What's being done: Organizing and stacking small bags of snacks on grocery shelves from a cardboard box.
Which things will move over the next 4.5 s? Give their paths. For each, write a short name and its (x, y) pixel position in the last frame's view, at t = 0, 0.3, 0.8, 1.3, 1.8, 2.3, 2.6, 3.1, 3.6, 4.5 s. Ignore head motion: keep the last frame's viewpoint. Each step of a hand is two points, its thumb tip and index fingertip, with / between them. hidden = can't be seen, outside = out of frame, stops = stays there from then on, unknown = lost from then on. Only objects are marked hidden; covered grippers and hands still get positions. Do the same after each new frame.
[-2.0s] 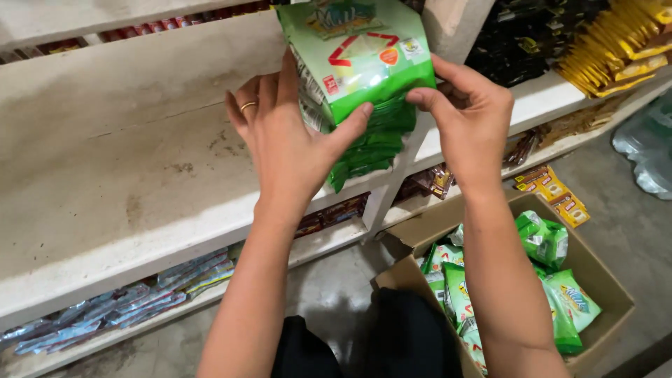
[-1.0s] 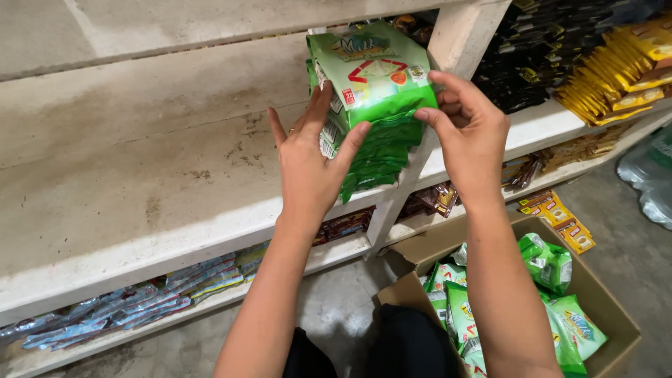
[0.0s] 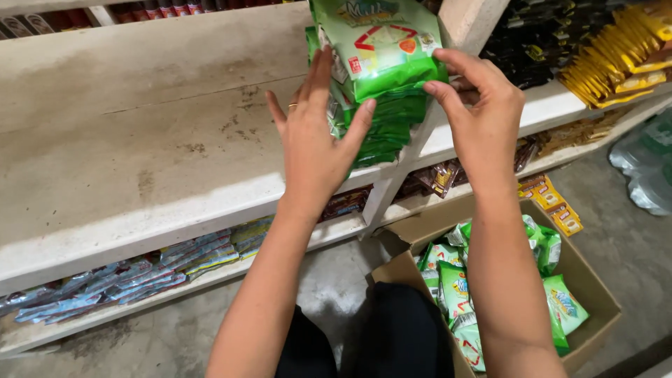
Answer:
green Milk snack bag: hidden hidden (484, 228) (477, 219) (482, 242) (321, 296) (310, 301) (301, 317) (321, 321) (306, 260)
left hand: (373, 105)/(326, 49) (367, 108)/(327, 56) (321, 281)/(315, 259) (340, 323)/(337, 301) (343, 319)/(355, 308) (295, 300)/(307, 282) (294, 328)/(280, 283) (263, 300)/(268, 295) (261, 274)/(271, 264) (300, 294)/(269, 269)
right hand: (428, 91)/(437, 54) (447, 86)/(457, 56) (482, 269)/(487, 262) (459, 211)/(466, 219) (496, 266)/(499, 260) (367, 339)/(345, 325) (340, 299)/(339, 258) (322, 293)/(319, 288) (352, 304)/(330, 296) (327, 293)/(348, 248)

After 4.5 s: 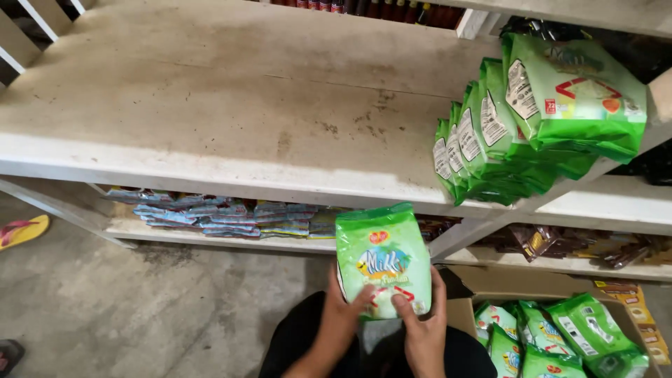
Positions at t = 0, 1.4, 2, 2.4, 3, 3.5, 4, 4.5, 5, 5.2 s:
green Milk snack bag: (383, 262) (390, 213) (442, 171) (407, 169) (408, 161) (409, 152) (411, 163) stops
green Milk snack bag: (551, 369) (551, 369) (551, 369) (551, 369) (551, 369) (551, 369) (551, 369) outside (571, 371) (506, 341)
left hand: (370, 291)/(347, 257) (388, 280)/(351, 215) (426, 257)/(383, 175) (396, 214)/(361, 165) (399, 199)/(368, 147) (398, 191)/(399, 166) (398, 252)/(404, 237) (408, 318)/(414, 309) (438, 361)/(441, 332) outside/(451, 283)
right hand: (396, 301)/(426, 269) (422, 264)/(442, 226) (469, 243)/(524, 197) (425, 211)/(454, 185) (436, 200)/(434, 185) (428, 187)/(420, 167) (506, 309)/(510, 293) (569, 377)/outside outside (521, 358)/(562, 362)

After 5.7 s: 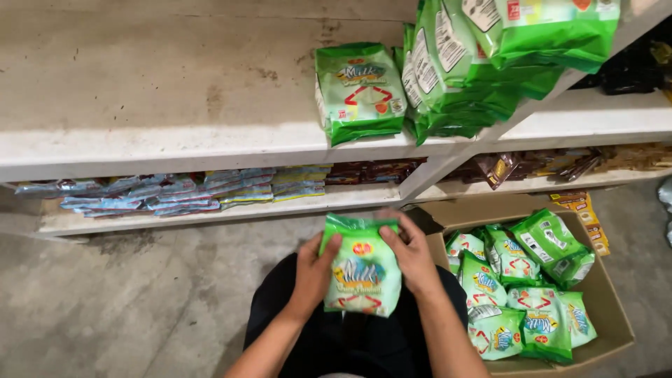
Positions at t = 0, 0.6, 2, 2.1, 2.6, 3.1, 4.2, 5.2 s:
green Milk snack bag: (361, 267) (351, 213) (355, 64) (356, 63) (357, 64) (363, 88) stops
green Milk snack bag: (496, 332) (496, 332) (496, 332) (496, 332) (496, 332) (496, 332) (529, 309) (352, 245)
left hand: (344, 238)/(348, 244) (340, 264)/(300, 199) (360, 113)/(330, 49) (359, 114)/(335, 44) (356, 109)/(352, 44) (351, 114)/(350, 75) (362, 272)/(367, 260) (319, 259)/(325, 241)
right hand: (377, 230)/(377, 216) (382, 254)/(387, 219) (381, 109)/(386, 78) (380, 110)/(385, 79) (378, 103)/(377, 73) (454, 226)/(454, 197) (542, 308)/(557, 311) (386, 248)/(382, 230)

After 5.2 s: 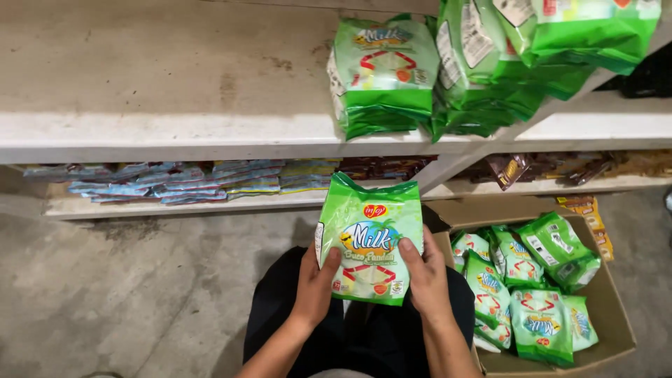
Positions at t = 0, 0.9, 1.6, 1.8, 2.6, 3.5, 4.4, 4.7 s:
green Milk snack bag: (370, 239) (339, 220) (392, 42) (394, 27) (392, 33) (389, 30) stops
left hand: (335, 252)/(341, 235) (328, 274)/(312, 225) (369, 104)/(316, 31) (371, 58)/(321, 2) (383, 65)/(336, 12) (375, 76)/(352, 19) (375, 72)/(346, 15) (366, 79)/(339, 27)
right hand: (403, 244)/(399, 226) (372, 270)/(392, 214) (432, 117)/(450, 85) (434, 94)/(444, 63) (434, 89)/(433, 64) (438, 88)/(432, 71) (432, 90)/(437, 64) (459, 135)/(468, 110)

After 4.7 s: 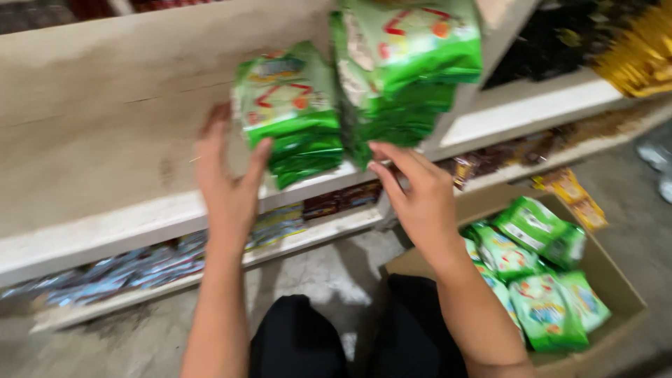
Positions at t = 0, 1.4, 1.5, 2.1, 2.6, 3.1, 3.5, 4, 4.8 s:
green Milk snack bag: (499, 294) (505, 267) (513, 256) (359, 308) (346, 290) (275, 180) (270, 66) (293, 73) (290, 68)
left hand: (270, 143)/(230, 109) (373, 312)/(372, 295) (379, 311)/(376, 285) (349, 308)/(343, 285) (342, 339)/(298, 281) (296, 292)/(193, 181) (257, 127)/(218, 74) (300, 110)/(240, 68) (259, 109)/(221, 56)
right hand: (371, 168)/(369, 145) (523, 279)/(519, 278) (531, 277)/(533, 265) (377, 308)/(376, 282) (382, 265)/(372, 242) (338, 250)/(336, 183) (315, 124)/(309, 48) (332, 119)/(324, 79) (331, 118)/(319, 79)

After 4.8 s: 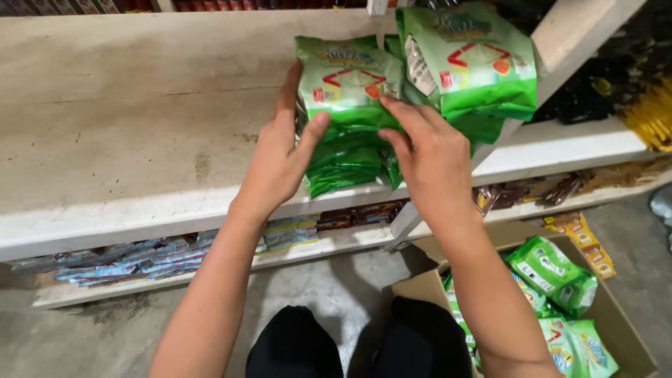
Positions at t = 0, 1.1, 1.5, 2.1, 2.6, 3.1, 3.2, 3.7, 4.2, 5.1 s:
green Milk snack bag: (559, 349) (559, 349) (559, 349) (559, 349) (559, 349) (563, 343) (557, 341) (541, 300) (338, 328) (361, 333)
left hand: (324, 118)/(295, 65) (330, 124)/(301, 79) (325, 121)/(301, 77) (329, 157)/(299, 107) (360, 305)/(361, 292) (335, 319)/(336, 308) (343, 320)/(344, 309) (400, 358)/(398, 327) (326, 316)/(311, 287) (396, 349)/(401, 331)
right hand: (389, 136)/(386, 98) (382, 137)/(389, 94) (382, 126)/(384, 97) (462, 211)/(460, 171) (515, 336)/(519, 333) (559, 334)/(607, 342) (551, 332)/(578, 346) (537, 326)/(577, 310) (367, 328)/(366, 277) (402, 348)/(394, 304)

